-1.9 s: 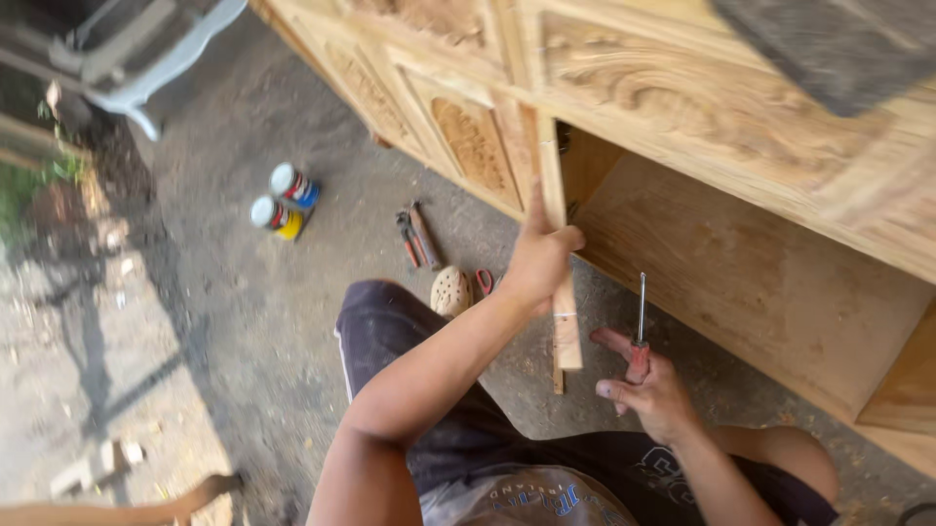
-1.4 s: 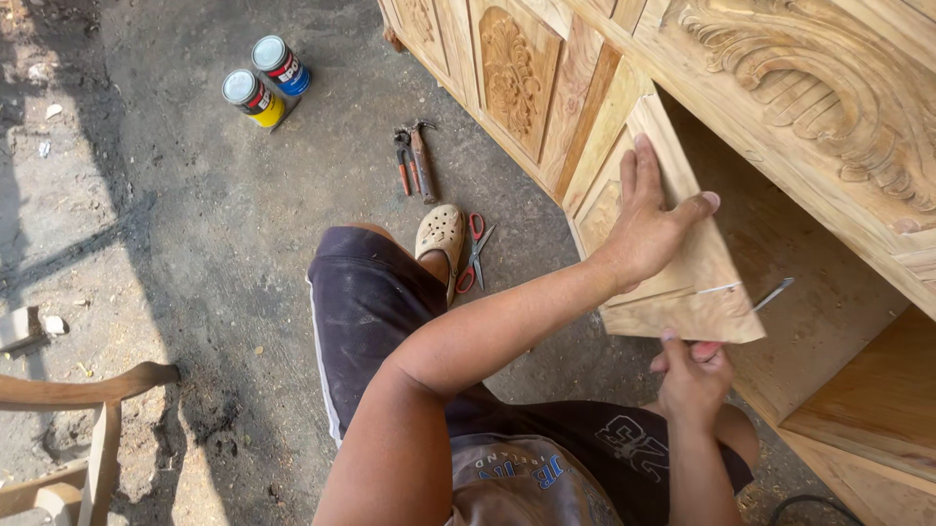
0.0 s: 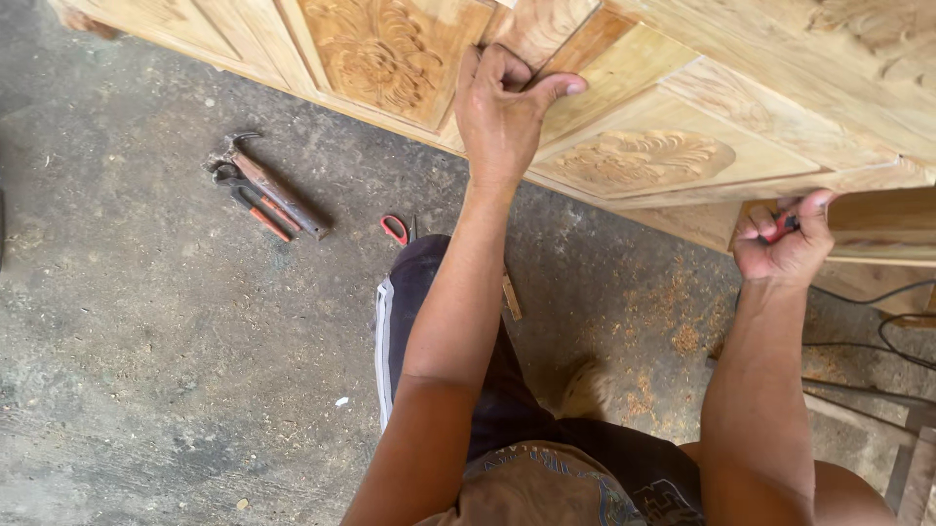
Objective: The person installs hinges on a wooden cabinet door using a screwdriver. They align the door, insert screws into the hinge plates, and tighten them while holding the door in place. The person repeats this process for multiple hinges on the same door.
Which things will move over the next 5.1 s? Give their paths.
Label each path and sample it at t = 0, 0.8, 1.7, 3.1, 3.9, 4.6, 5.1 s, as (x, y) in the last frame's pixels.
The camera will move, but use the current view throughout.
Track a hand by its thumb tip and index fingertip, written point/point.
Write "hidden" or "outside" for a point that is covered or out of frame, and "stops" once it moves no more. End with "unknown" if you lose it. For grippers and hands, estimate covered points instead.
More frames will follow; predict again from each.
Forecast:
carved wooden cabinet door: (680, 139) (691, 164) (683, 161) (690, 160) (670, 170) (655, 195) (634, 216)
red-handled screwdriver: (782, 225) (832, 217) (839, 217) (888, 214) (819, 284) (828, 316) (841, 336)
right hand: (843, 180)/(804, 199) (904, 184)/(857, 183) (914, 202)/(861, 183) (912, 209)/(877, 191) (885, 268)/(842, 267) (840, 326)/(810, 317) (793, 358)/(784, 333)

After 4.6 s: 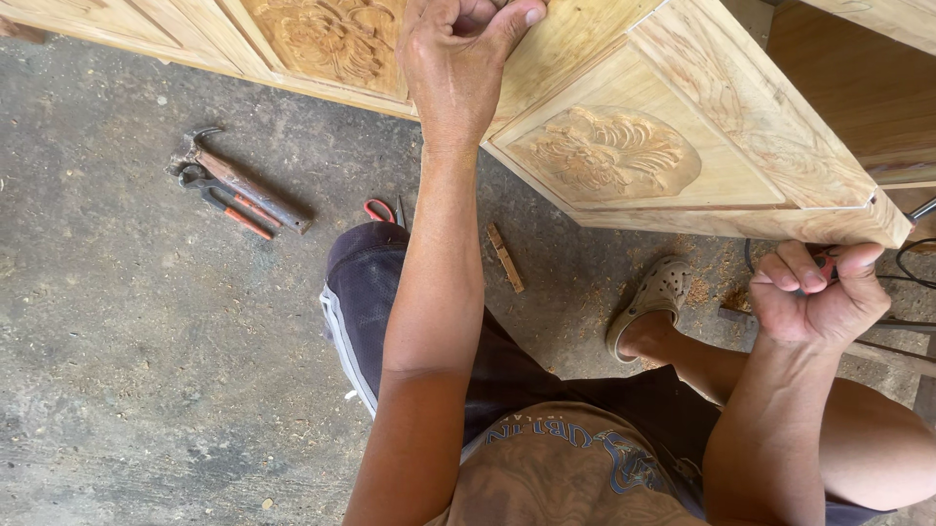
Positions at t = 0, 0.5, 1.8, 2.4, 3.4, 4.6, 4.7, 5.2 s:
carved wooden cabinet door: (658, 131) (636, 157) (661, 155) (656, 95) (634, 62) (668, 13) (663, 45) (677, 56)
red-handled screwdriver: (863, 245) (883, 266) hidden (765, 222) hidden hidden hidden hidden
left hand: (537, 7)/(496, 9) (536, 8)/(490, 25) (676, 73)/(654, 9) (800, 83)/(916, 35) (780, 41)/outside unknown
right hand: (877, 255)/(841, 249) (828, 296)/(816, 270) (799, 190)/(778, 185) (804, 180)/(774, 166) outside outside outside (784, 4)/outside

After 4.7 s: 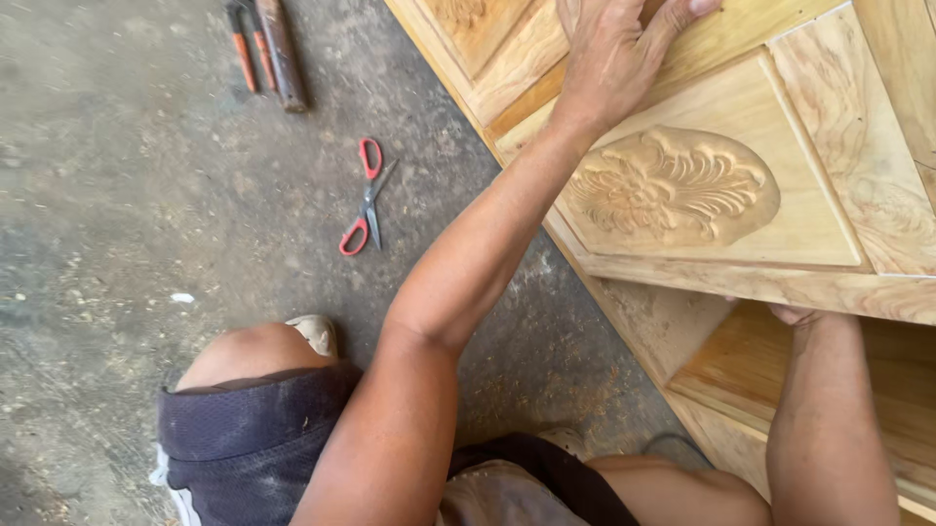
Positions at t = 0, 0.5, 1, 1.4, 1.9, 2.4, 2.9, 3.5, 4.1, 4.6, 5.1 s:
carved wooden cabinet door: (702, 175) (711, 183) (761, 244) (680, 238) (683, 250) (679, 251) (677, 254) (671, 256) (660, 245) (653, 237) (665, 243)
red-handled screwdriver: hidden hidden hidden (661, 241) (758, 135) (737, 127) (689, 97) (721, 109) (755, 117) (772, 147) (788, 176)
left hand: (702, 4)/outside (711, 86)/(708, 14) (882, 97)/outside (779, 135)/outside (771, 153)/outside (777, 148)/outside (766, 147)/outside (766, 145)/outside (750, 138)/outside (743, 129)/outside (757, 134)/(796, 2)
right hand: (803, 220)/(786, 209) (802, 223)/(784, 208) (717, 239)/(699, 225) (665, 260)/(650, 246) (751, 168)/(765, 133) (735, 149)/(732, 121) (683, 142)/(697, 101) (726, 118)/(724, 91) (764, 131)/(759, 103) (767, 110)/(777, 84) (794, 152)/(783, 129)

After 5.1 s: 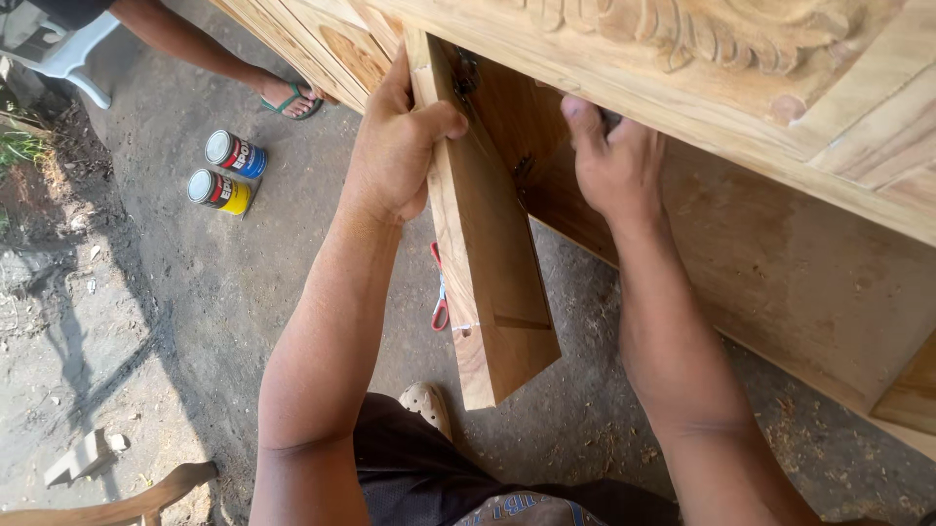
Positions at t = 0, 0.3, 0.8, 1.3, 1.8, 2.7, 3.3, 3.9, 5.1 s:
red-handled screwdriver: (605, 115) (591, 112) (549, 94) (558, 96) (552, 88) (547, 72) (552, 83) (545, 72) (544, 74)
left hand: (457, 124)/(443, 29) (451, 121)/(451, 47) (449, 120)/(446, 39) (447, 119)/(436, 28) (446, 120)/(420, 28) (453, 98)/(401, 13) (450, 116)/(409, 23) (453, 97)/(406, 18) (453, 99)/(399, 14)
right hand: (575, 98)/(565, 85) (573, 101)/(584, 68) (577, 93)/(560, 82) (581, 101)/(592, 63) (591, 98)/(591, 80) (576, 90)/(580, 41) (586, 104)/(605, 58) (576, 89)/(589, 26) (577, 78)/(581, 49)

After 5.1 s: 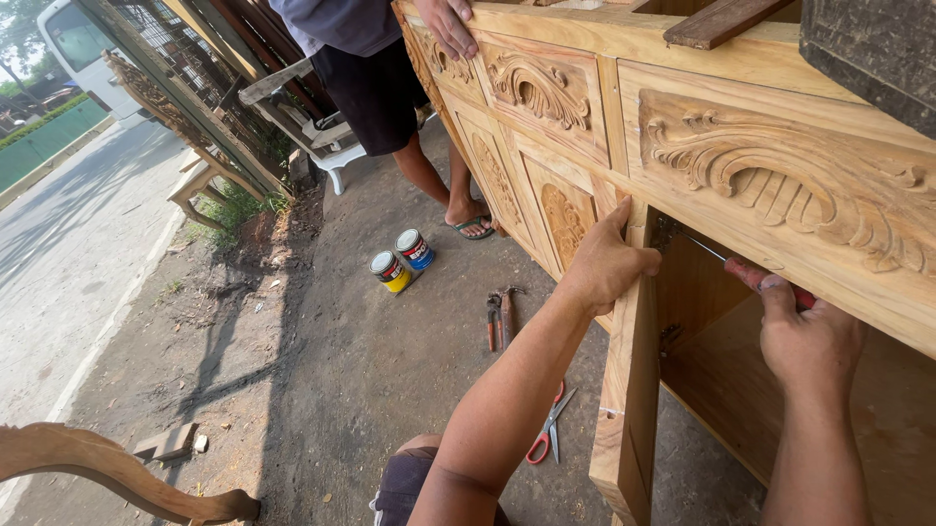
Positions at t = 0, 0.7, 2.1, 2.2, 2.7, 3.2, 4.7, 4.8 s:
red-handled screwdriver: (739, 267) (738, 275) (746, 270) (750, 273) (707, 250) (812, 310) (681, 350) (677, 344)
left hand: (654, 263)/(625, 199) (650, 267)/(623, 200) (650, 266)/(623, 197) (651, 267)/(630, 198) (642, 276)/(620, 202) (645, 276)/(654, 233) (655, 260)/(661, 245) (660, 258)/(663, 248)
right hand: (770, 278)/(779, 259) (767, 286)/(787, 272) (768, 293)/(798, 242) (771, 293)/(811, 247) (803, 303)/(858, 276) (868, 327)/(872, 312) (694, 272)/(690, 270) (684, 264)/(679, 264)

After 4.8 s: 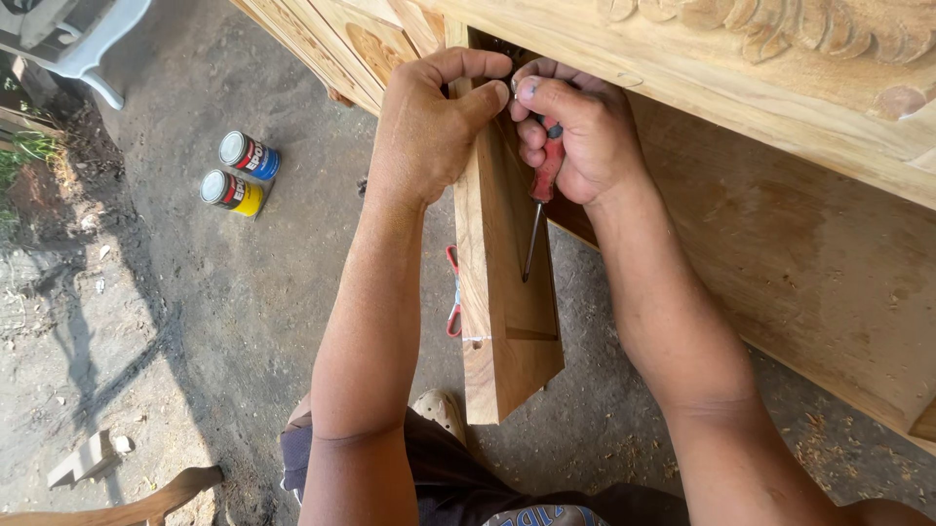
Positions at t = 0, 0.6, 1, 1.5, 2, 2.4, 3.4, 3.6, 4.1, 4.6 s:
red-handled screwdriver: (543, 190) (556, 178) (552, 169) (657, 140) (554, 150) (547, 152) (529, 161) (528, 159) (526, 158) (527, 147)
small metal screw: (513, 89) (500, 79) (493, 74) (490, 64) (490, 65) (491, 65) (481, 65) stops
left hand: (499, 86)/(500, 69) (494, 77)/(500, 80) (489, 76)/(493, 71) (491, 68)/(492, 62) (491, 67)/(497, 63) (492, 68)/(495, 61) (482, 68)/(491, 64) (482, 67)/(492, 63) (480, 67)/(490, 65) (478, 67)/(486, 55)
right hand: (529, 84)/(523, 86) (524, 90)/(504, 78) (544, 139)/(510, 86) (673, 107)/(659, 95) (582, 157)/(564, 158) (574, 158)/(554, 159) (550, 176)/(540, 162) (549, 179)/(541, 160) (547, 180)/(541, 159) (550, 167)/(545, 147)

